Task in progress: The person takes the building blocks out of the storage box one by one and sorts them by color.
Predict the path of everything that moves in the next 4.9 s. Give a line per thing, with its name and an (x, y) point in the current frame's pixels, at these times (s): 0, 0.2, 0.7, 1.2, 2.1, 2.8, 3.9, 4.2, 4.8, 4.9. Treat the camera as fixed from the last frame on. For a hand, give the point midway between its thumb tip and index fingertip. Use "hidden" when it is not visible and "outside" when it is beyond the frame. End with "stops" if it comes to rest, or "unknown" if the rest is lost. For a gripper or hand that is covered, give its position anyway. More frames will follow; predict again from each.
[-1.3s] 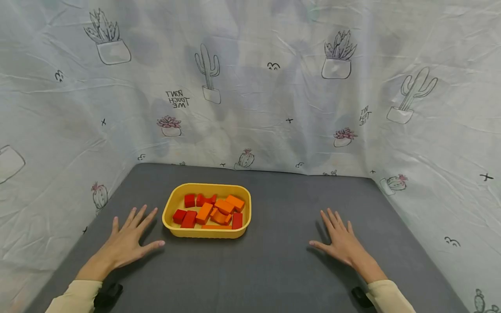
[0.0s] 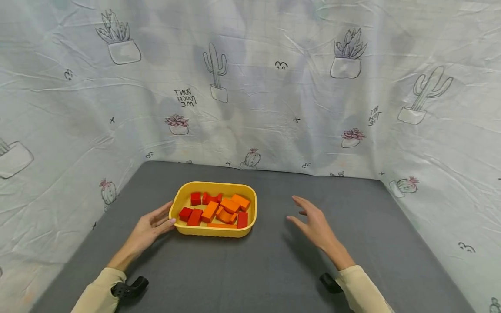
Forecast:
orange arch block: (241, 203) (241, 203) (241, 203) (241, 203) (237, 200) (236, 198) (264, 185) (268, 191) (269, 199) (268, 199)
right hand: (288, 209) (279, 208) (258, 207) (239, 203) (241, 209) (238, 202) (267, 186) (273, 192) (272, 200) (272, 200)

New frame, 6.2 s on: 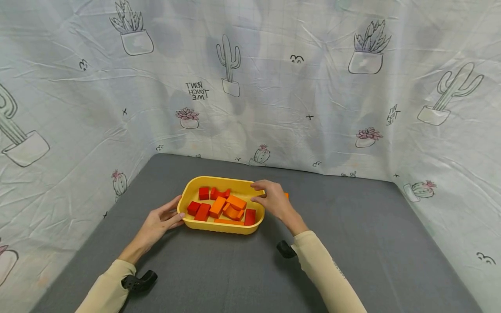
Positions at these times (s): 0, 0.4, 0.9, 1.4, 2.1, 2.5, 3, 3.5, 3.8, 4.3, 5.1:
orange rectangular block: (236, 202) (236, 202) (236, 201) (237, 200) (249, 192) (263, 187) (297, 187) (300, 200) stops
right hand: (248, 194) (236, 201) (236, 204) (237, 202) (250, 193) (265, 188) (299, 187) (304, 201) (302, 201) (302, 202) (265, 196)

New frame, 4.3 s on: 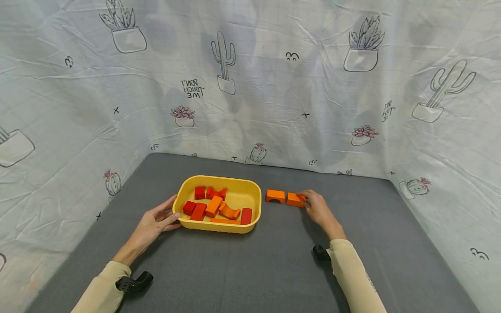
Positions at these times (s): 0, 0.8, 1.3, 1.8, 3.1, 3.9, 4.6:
orange arch block: (229, 211) (229, 211) (229, 211) (229, 211) (240, 199) (278, 187) (315, 191)
right hand: (298, 200) (261, 194) (234, 207) (228, 214) (240, 199) (282, 187) (320, 192)

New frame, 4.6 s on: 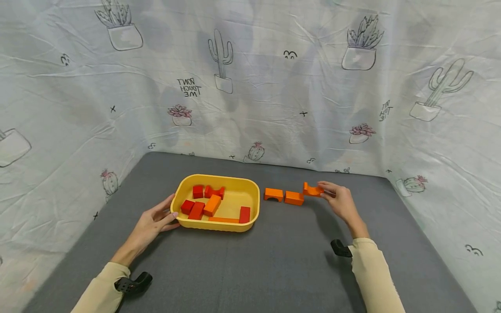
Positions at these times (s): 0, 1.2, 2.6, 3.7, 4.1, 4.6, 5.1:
orange arch block: (313, 190) (315, 202) stops
right hand: (317, 191) (319, 203) (243, 205) (227, 221) (229, 220) (226, 218) (229, 213)

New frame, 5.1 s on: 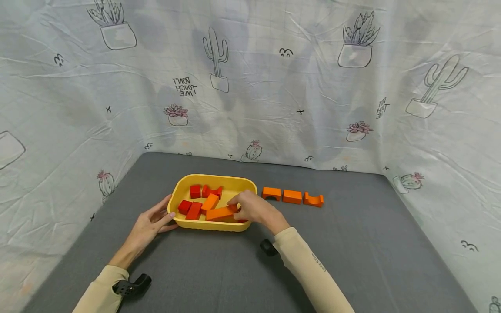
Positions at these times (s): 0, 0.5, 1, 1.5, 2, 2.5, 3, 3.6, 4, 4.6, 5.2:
long flat orange block: (222, 213) (230, 206) (244, 201) (267, 198) (305, 200) (329, 199) (337, 198) (337, 206) stops
right hand: (226, 213) (236, 207) (251, 202) (275, 200) (315, 203) (339, 203) (348, 202) (348, 211) (348, 210) (346, 199) (307, 187)

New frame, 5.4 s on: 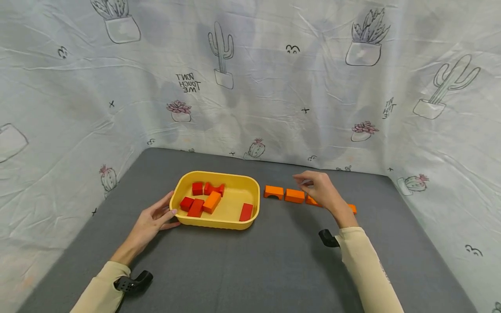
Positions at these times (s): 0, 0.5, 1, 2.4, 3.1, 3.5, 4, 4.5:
orange rectangular block: (212, 202) (212, 202) (212, 202) (221, 205) (252, 191) (277, 189) (330, 192) (357, 203)
right hand: (295, 183) (259, 187) (221, 199) (222, 205) (254, 191) (280, 190) (335, 194) (362, 205)

